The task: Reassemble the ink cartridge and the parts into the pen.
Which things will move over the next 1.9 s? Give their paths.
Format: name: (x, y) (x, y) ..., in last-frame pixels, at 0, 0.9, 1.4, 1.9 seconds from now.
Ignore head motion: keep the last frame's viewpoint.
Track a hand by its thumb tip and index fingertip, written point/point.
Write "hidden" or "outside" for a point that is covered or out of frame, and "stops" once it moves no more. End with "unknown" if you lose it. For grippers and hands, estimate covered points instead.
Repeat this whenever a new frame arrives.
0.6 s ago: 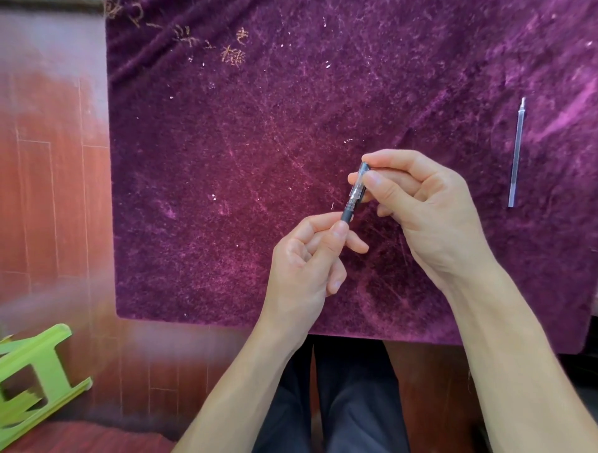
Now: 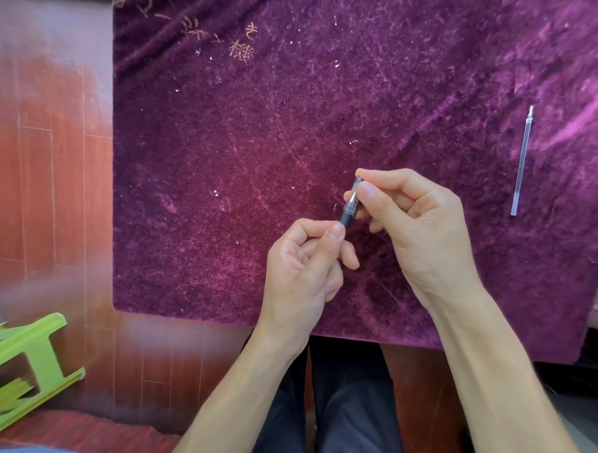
pen barrel with black grip: (345, 221) (369, 204) (363, 142) (367, 139)
clear pen cap with clip: (355, 194) (377, 162) (368, 108) (375, 101)
left hand: (334, 229)/(341, 235) (379, 197)/(373, 193) (372, 135)/(359, 131) (374, 139)/(355, 130)
right hand: (364, 186)/(359, 175) (396, 204)/(393, 196) (380, 304)/(378, 303) (381, 308)/(379, 311)

